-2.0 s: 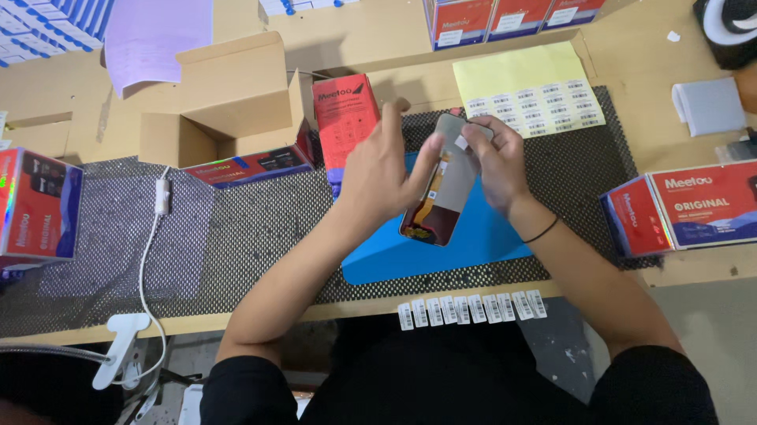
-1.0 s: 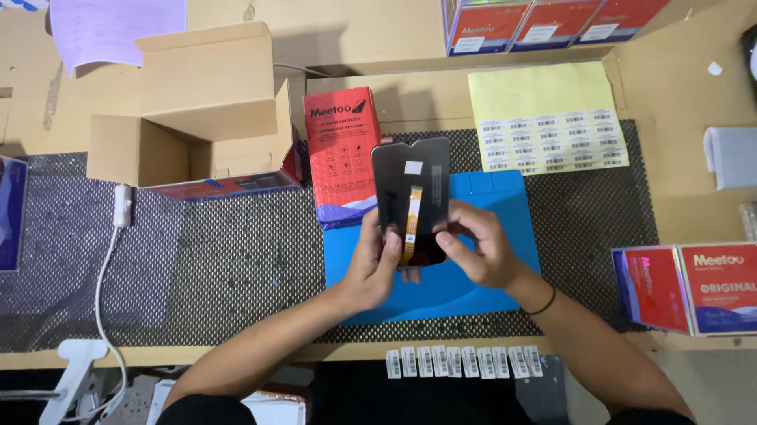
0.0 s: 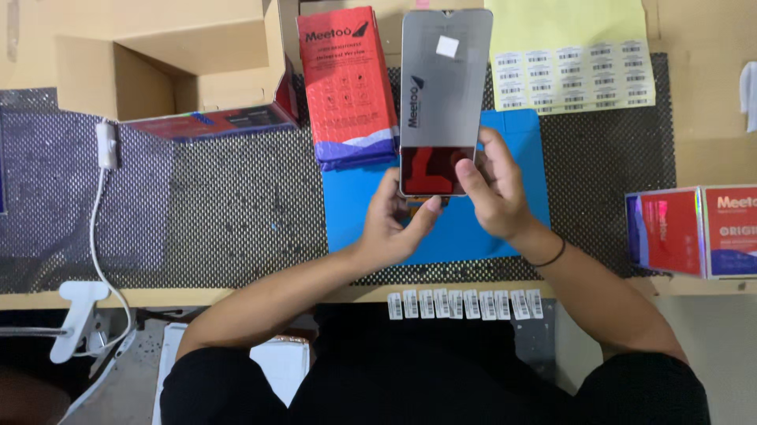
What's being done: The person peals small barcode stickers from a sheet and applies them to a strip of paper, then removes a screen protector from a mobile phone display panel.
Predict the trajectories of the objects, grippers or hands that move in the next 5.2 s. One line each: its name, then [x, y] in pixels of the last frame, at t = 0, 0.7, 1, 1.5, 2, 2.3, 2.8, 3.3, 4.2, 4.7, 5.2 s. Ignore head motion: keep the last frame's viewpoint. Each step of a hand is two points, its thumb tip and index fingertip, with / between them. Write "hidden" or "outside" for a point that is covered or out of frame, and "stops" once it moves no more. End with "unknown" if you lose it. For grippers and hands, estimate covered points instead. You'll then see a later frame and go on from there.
phone display panel with orange flex cable: [442, 104] [443, 104] [447, 110] [445, 115] [440, 118] [435, 124] [433, 126] [422, 127] [516, 61] [495, 71] [462, 90]
left hand: [437, 200]/[431, 186] [434, 203]/[441, 206] [419, 202]/[436, 199] [407, 209]/[439, 203] [416, 207]/[432, 234] [410, 213]/[438, 232] [432, 217]/[444, 217] [442, 216]/[443, 214] [464, 272]/[459, 247] [464, 281]/[467, 269] [450, 273]/[449, 254]
right hand: [459, 156]/[444, 135] [452, 163]/[450, 134] [448, 172]/[450, 143] [447, 177]/[451, 144] [447, 179]/[450, 144] [445, 174]/[445, 142] [445, 183]/[445, 150] [431, 185]/[437, 151] [512, 119]/[527, 90] [488, 135]/[502, 103] [468, 156]/[479, 125]

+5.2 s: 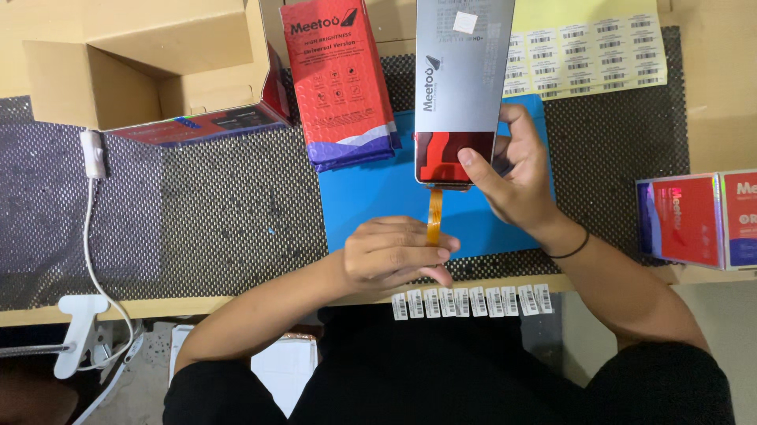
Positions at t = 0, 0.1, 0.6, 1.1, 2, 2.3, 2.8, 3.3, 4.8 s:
phone display panel with orange flex cable: [460, 83] [458, 85] [455, 86] [454, 87] [432, 158] [441, 199] [444, 195] [442, 195] [427, 215]
left hand: [454, 279]/[452, 261] [453, 280]/[451, 261] [453, 281]/[449, 260] [452, 280]/[445, 261] [432, 250]/[454, 277] [432, 283]/[441, 290] [438, 270]/[445, 277] [442, 261]/[449, 271] [423, 276]/[425, 249]
right hand: [469, 153]/[479, 119] [467, 152]/[478, 119] [465, 154]/[476, 119] [465, 155]/[474, 122] [459, 206]/[436, 168] [450, 278]/[431, 254] [443, 279]/[415, 251] [452, 271]/[416, 241] [482, 293]/[494, 253]

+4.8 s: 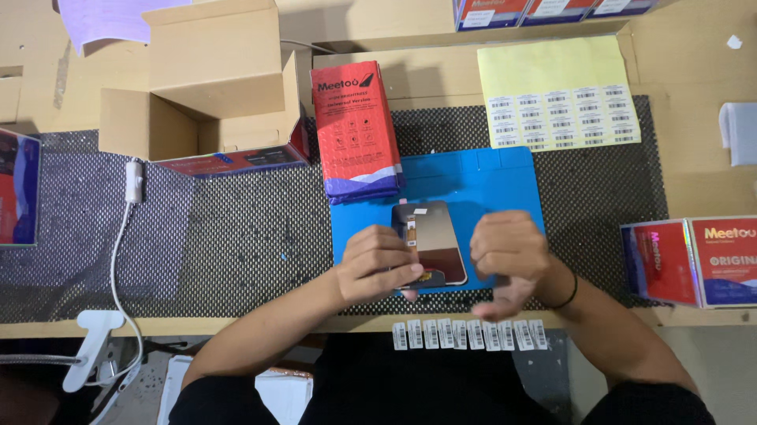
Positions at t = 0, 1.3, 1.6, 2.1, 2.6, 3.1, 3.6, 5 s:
left hand: [422, 296]/[424, 273] [428, 276]/[426, 252] [429, 274]/[424, 250] [429, 273]/[426, 250] [425, 271]/[429, 249] [425, 267]/[405, 245] [427, 268]/[433, 274] [407, 299]/[409, 330]
right hand: [474, 315]/[488, 282] [433, 255]/[431, 262] [435, 252]/[429, 259] [433, 253]/[425, 259] [434, 250]/[431, 254] [433, 244]/[438, 245] [444, 268]/[439, 269] [447, 291]/[445, 286]

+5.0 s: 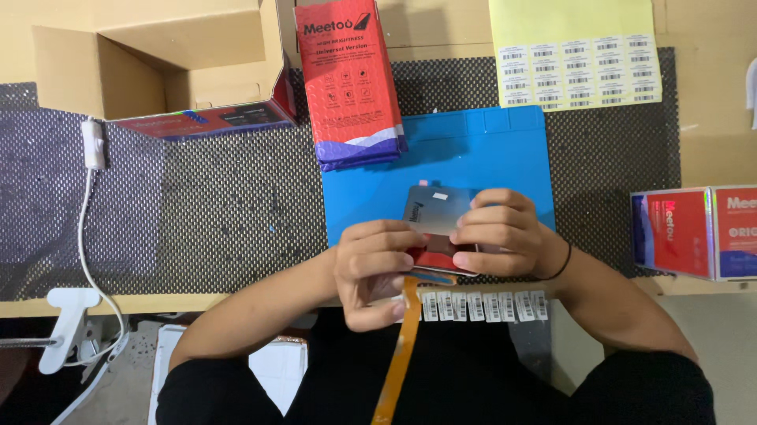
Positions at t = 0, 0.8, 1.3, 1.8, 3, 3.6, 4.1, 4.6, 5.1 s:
phone display panel with orange flex cable: [439, 228] [436, 194] [419, 150] [467, 170] [412, 137] [419, 130] [427, 134] stops
clear printed screen protector film: hidden hidden [419, 150] [467, 170] [446, 189] [492, 191] stops
left hand: [412, 278]/[415, 314] [378, 220]/[365, 231] [355, 180]/[346, 175] [454, 234]/[436, 207] [433, 209]/[412, 178] [430, 208]/[410, 170] [430, 218]/[412, 176] [429, 218]/[414, 175] [428, 221]/[409, 170]
right hand: [453, 267]/[451, 262] [463, 155]/[476, 152] [545, 110]/[492, 134] [517, 108]/[522, 91] [511, 216]/[511, 213] [585, 169]/[590, 166] [595, 167]/[599, 162] [597, 160]/[596, 158] [597, 161]/[596, 158]

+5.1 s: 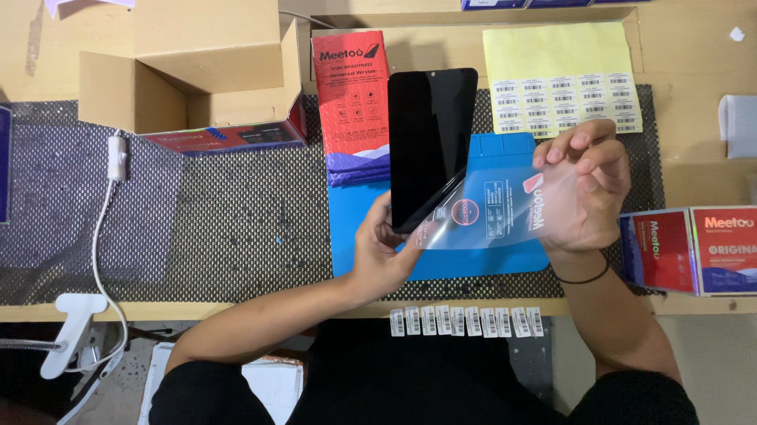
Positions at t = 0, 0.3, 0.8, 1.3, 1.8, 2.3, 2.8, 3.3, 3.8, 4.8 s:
clear printed screen protector film: [491, 209] [489, 215] [489, 214] [488, 214] [485, 214] [485, 213] [484, 209] [485, 210] [486, 210] [445, 218]
left hand: [430, 231]/[413, 185] [432, 233]/[418, 200] [434, 236]/[419, 201] [434, 231]/[424, 199] [431, 232]/[420, 200] [432, 230]/[420, 196] [432, 234]/[420, 198] [432, 233]/[422, 198] [431, 230]/[418, 192] [415, 213]/[393, 161]
right hand: [581, 178]/[581, 175] [577, 179]/[575, 178] [573, 185]/[572, 182] [574, 187]/[574, 182] [574, 188]/[574, 183] [572, 188]/[571, 182] [571, 191]/[571, 184] [572, 192]/[572, 185] [576, 189]/[575, 185] [473, 273]/[483, 264]

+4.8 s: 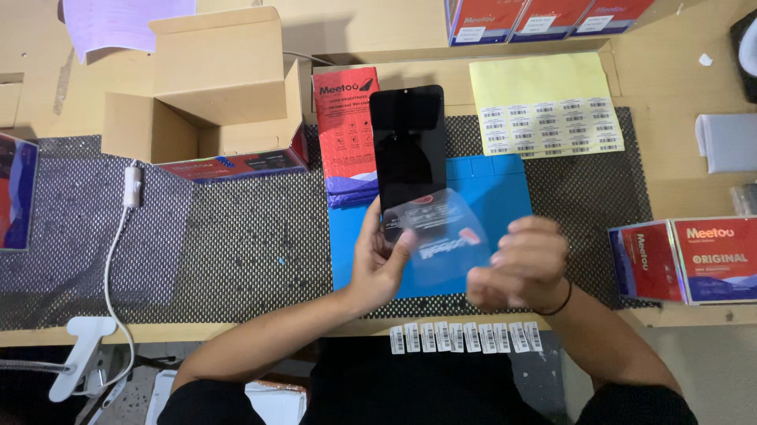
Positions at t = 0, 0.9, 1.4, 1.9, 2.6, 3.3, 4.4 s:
phone display panel with orange flex cable: [410, 164] [408, 161] [410, 161] [407, 161] [425, 173] [415, 169] [418, 167]
clear printed screen protector film: [438, 234] [398, 284] [401, 285] [399, 289] [404, 286] [444, 241] [482, 227]
left hand: [409, 230]/[387, 182] [409, 270]/[394, 195] [412, 242]/[395, 191] [417, 243]/[397, 189] [423, 252]/[409, 201] [424, 240]/[398, 190] [420, 235]/[393, 179]
right hand: [466, 285]/[475, 276] [397, 354]/[381, 353] [391, 353]/[380, 350] [390, 354]/[377, 352] [395, 349]/[381, 351] [495, 277]/[516, 259] [576, 215]/[567, 212]

